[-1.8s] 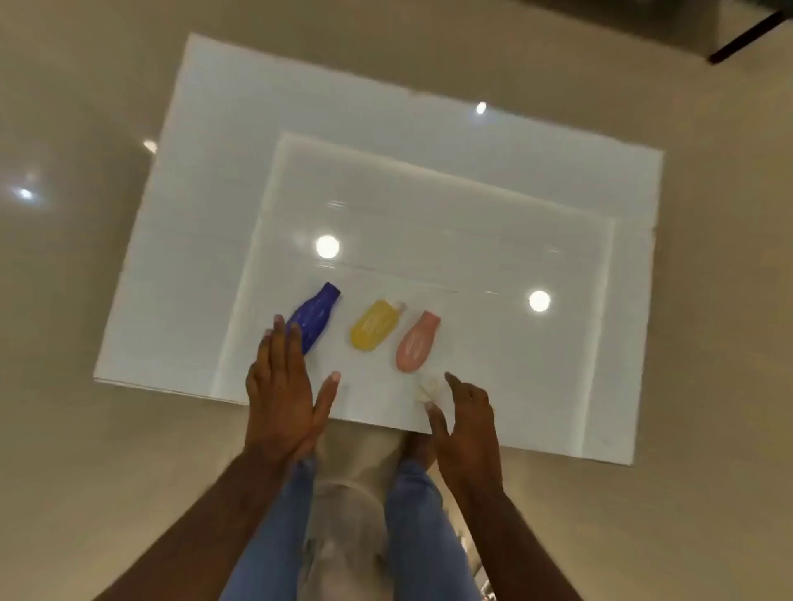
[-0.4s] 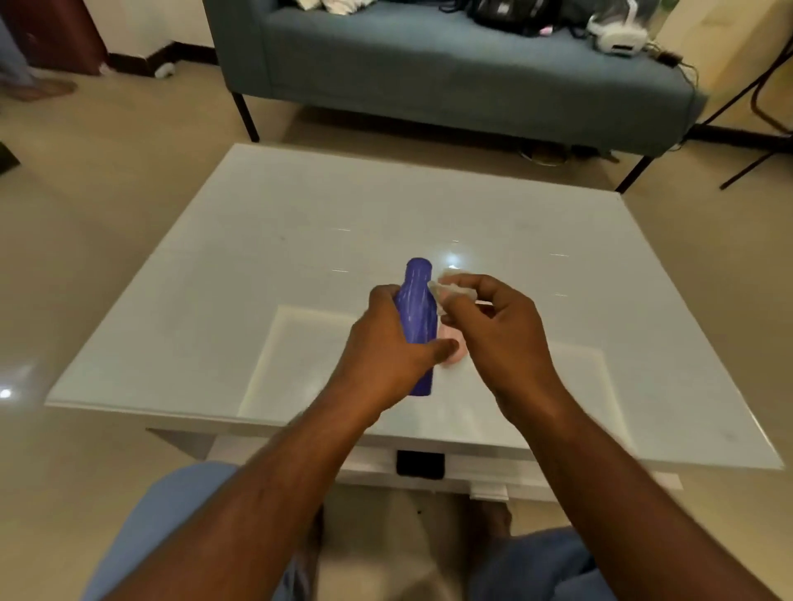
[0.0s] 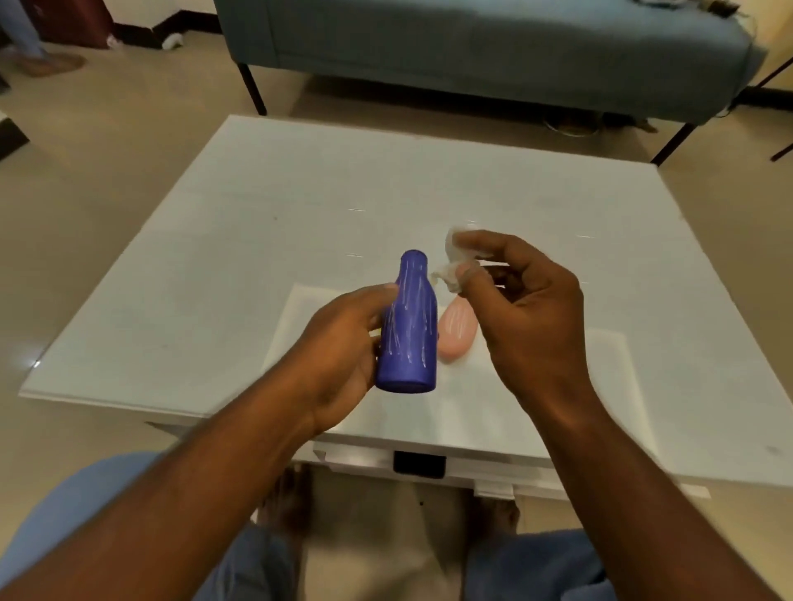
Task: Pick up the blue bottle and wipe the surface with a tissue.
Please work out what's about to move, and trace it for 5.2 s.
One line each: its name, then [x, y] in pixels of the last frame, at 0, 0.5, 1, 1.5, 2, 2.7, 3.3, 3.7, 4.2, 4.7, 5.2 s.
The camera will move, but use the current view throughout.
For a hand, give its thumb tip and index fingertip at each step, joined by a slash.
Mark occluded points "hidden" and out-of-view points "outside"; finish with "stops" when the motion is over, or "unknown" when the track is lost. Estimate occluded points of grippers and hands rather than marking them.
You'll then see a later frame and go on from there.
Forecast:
blue plastic bottle: [409, 326] [423, 309] [403, 306] [419, 313] [419, 299] [442, 310] [416, 292] [416, 292] [417, 303] [398, 277] [404, 297]
crumpled white tissue: [456, 260] [416, 329] [400, 334] [429, 254] [433, 293] [449, 273] [419, 279] [416, 277] [422, 260] [404, 310] [429, 246]
left hand: [404, 298]/[406, 287] [404, 294]/[419, 282] [379, 292]/[395, 278] [397, 295]/[414, 284] [399, 287]/[418, 284] [422, 293]/[437, 287] [406, 278]/[418, 264] [411, 277]/[415, 266] [403, 285]/[412, 284] [378, 268]/[396, 263] [396, 271]/[406, 275]
right hand: [466, 265]/[465, 235] [432, 324]/[422, 316] [425, 329]/[404, 322] [441, 281]/[432, 250] [461, 293]/[438, 284] [455, 290]/[452, 282] [420, 295]/[426, 295] [431, 299]/[426, 277] [446, 287]/[434, 272] [433, 316]/[418, 314] [440, 274]/[440, 255]

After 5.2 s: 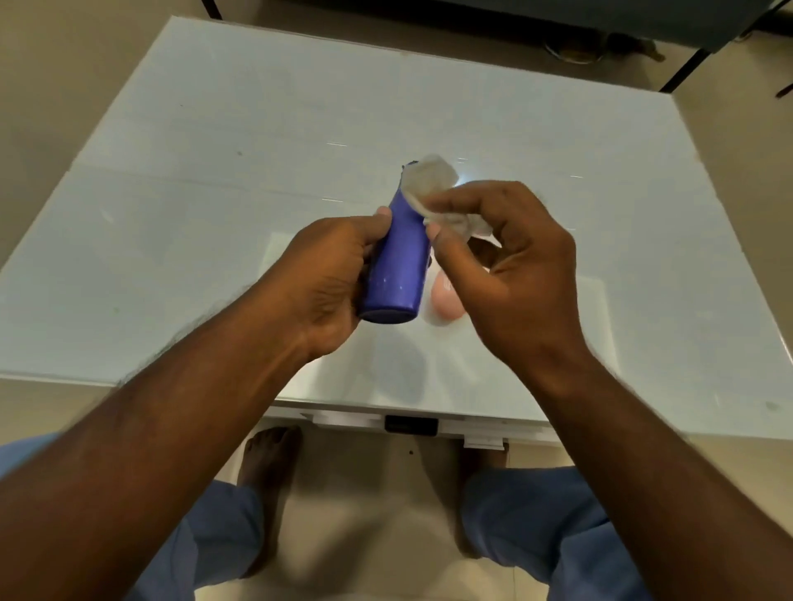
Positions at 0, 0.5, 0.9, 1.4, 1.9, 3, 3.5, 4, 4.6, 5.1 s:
blue plastic bottle: [400, 252] [412, 261] [394, 292] [370, 271] [368, 272] [388, 227] [381, 232] [385, 250] [383, 248] [420, 255]
crumpled white tissue: [431, 188] [444, 170] [416, 182] [354, 285] [371, 301] [442, 207] [431, 216] [426, 225] [426, 223] [462, 183]
left hand: [390, 220]/[401, 225] [402, 225]/[419, 234] [402, 206]/[427, 226] [364, 191]/[398, 209] [361, 185]/[397, 212] [426, 226]/[407, 188] [421, 235]/[401, 194] [431, 241]/[422, 199] [436, 244]/[424, 205] [436, 196]/[425, 168]
right hand: [444, 224]/[444, 200] [463, 214]/[451, 191] [433, 234]/[419, 210] [392, 277]/[380, 291] [413, 253]/[398, 291] [484, 227]/[460, 210] [448, 229]/[451, 222] [453, 228]/[448, 216] [456, 224]/[448, 212] [482, 204]/[478, 186]

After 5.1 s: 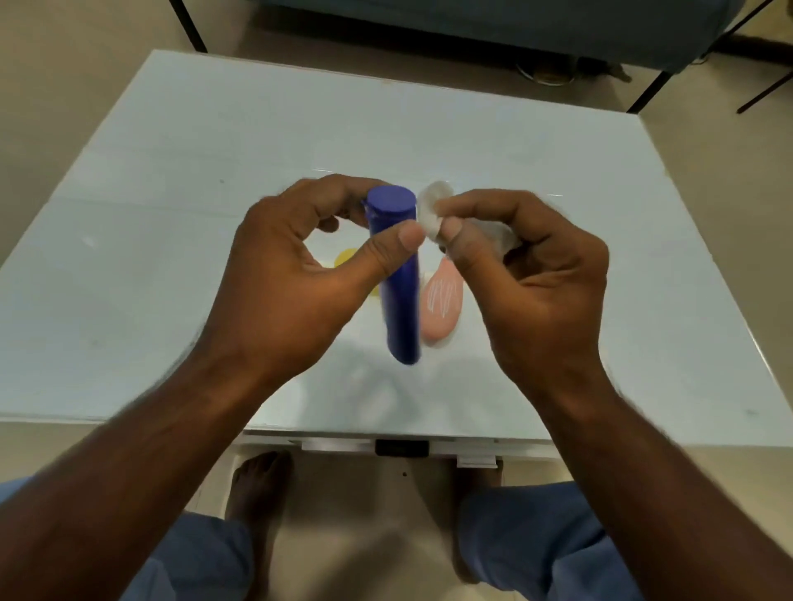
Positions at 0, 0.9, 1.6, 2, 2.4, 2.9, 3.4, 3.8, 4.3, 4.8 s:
blue plastic bottle: [398, 283] [406, 315] [417, 312] [419, 296] [402, 310] [412, 302] [357, 305] [368, 314] [369, 304] [356, 306]
crumpled white tissue: [437, 211] [433, 212] [474, 237] [441, 214] [407, 225] [443, 232] [369, 263] [375, 247] [359, 298] [344, 354]
left hand: [411, 226]/[399, 198] [421, 256]/[396, 254] [406, 242]/[408, 253] [397, 238]/[413, 225] [411, 257]/[417, 237] [394, 244]/[424, 229] [354, 218]/[390, 241] [362, 231]/[396, 247] [384, 228]/[408, 248] [376, 230]/[388, 254]
right hand: [458, 229]/[453, 213] [435, 237]/[435, 214] [445, 230]/[447, 213] [452, 222]/[448, 204] [418, 248]/[416, 221] [452, 220]/[443, 201] [377, 282]/[372, 259] [390, 276]/[389, 247] [369, 319]/[358, 299] [355, 366]/[344, 353]

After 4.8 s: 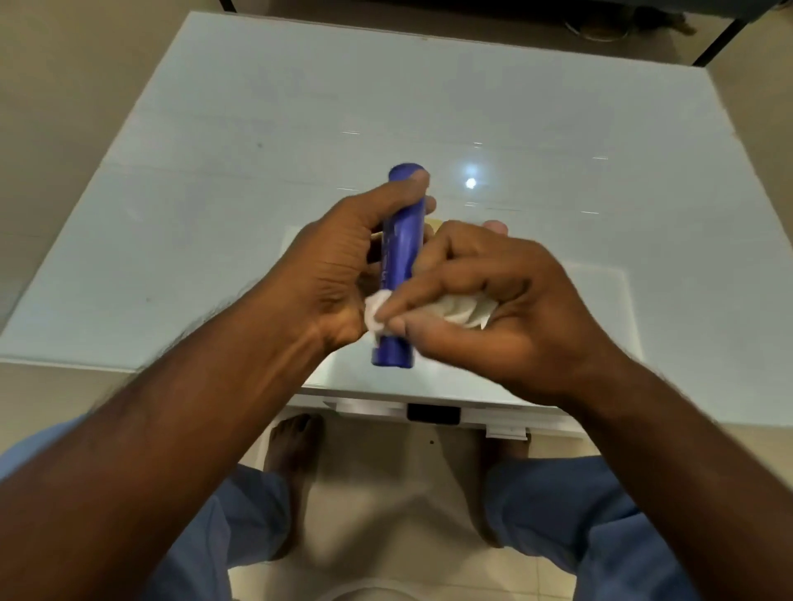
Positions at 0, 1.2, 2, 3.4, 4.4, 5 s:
blue plastic bottle: [399, 266] [352, 215] [417, 286] [382, 264] [378, 253] [356, 201]
crumpled white tissue: [390, 311] [368, 312] [431, 234] [395, 264] [388, 214] [400, 253]
left hand: [422, 186]/[432, 214] [320, 124]/[374, 140] [402, 185]/[429, 230] [392, 182]/[419, 216] [347, 181]/[364, 173] [307, 102]/[308, 82]
right hand: [401, 323]/[391, 310] [395, 299]/[387, 291] [451, 216]/[452, 199] [421, 266]/[411, 255] [416, 247]/[398, 221] [412, 278]/[422, 253]

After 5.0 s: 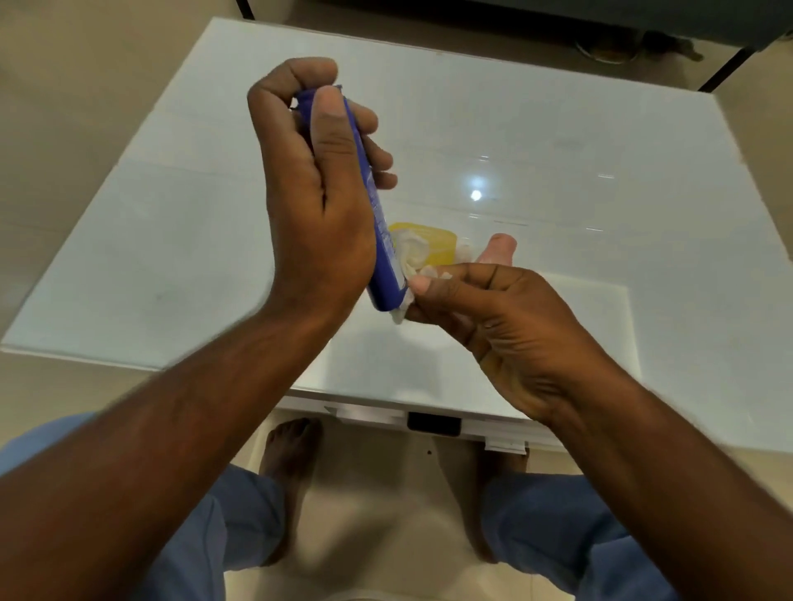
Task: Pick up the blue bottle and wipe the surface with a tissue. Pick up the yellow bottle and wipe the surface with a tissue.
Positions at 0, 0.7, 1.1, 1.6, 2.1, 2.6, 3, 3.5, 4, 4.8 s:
blue plastic bottle: [370, 211] [357, 316] [361, 231] [369, 212] stops
yellow bottle with white cap: [428, 244] [428, 244] [428, 244] [459, 230] [529, 199] [537, 216] [537, 236] [516, 216] [515, 238] [483, 213]
crumpled white tissue: [411, 263] [523, 192] [469, 225] [506, 203] [497, 193] [478, 211] [446, 209] [455, 250] [464, 187] [468, 223]
left hand: [330, 113]/[332, 94] [380, 232]/[363, 192] [399, 329]/[361, 215] [428, 248]/[436, 218] [503, 282]/[453, 134] [510, 316]/[457, 160] [489, 317]/[445, 159] [501, 302]/[439, 144] [505, 312]/[452, 149] [498, 279]/[420, 129]
right hand: [423, 288]/[431, 263] [531, 216]/[530, 207] [489, 233]/[484, 226] [526, 211]/[520, 205] [508, 206]/[506, 182] [483, 220]/[479, 200] [453, 241]/[449, 212] [491, 217]/[461, 240] [480, 219]/[469, 198] [503, 206]/[478, 214]

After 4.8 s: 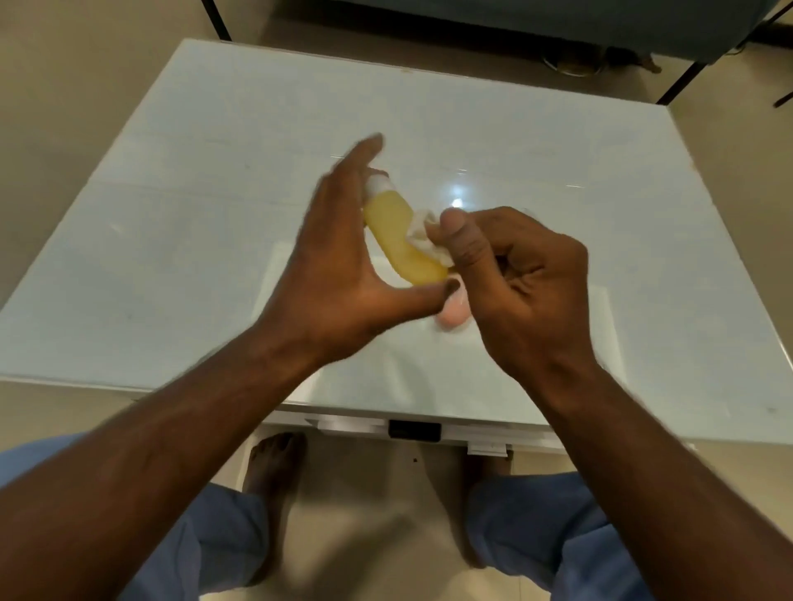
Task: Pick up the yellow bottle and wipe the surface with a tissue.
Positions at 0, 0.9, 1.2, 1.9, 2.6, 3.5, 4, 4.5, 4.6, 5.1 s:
yellow bottle with white cap: [403, 233] [424, 269] [422, 252] [401, 246] [401, 250] [404, 261] [405, 262] [409, 268] stops
crumpled white tissue: [428, 235] [417, 209] [418, 210] [422, 251] [429, 223] [471, 205] [475, 216] [472, 231] stops
left hand: [456, 287]/[381, 148] [472, 321]/[410, 171] [470, 324]/[408, 165] [458, 306]/[384, 167] [450, 308]/[376, 166] [445, 317]/[377, 178] [446, 320]/[380, 182] stops
right hand: [458, 219]/[437, 226] [436, 233]/[422, 213] [418, 253]/[419, 214] [448, 240]/[436, 242] [459, 224]/[442, 246] [495, 228]/[481, 198] [487, 229]/[475, 210] [485, 233]/[476, 207] [487, 229]/[475, 217] [495, 222]/[477, 209]

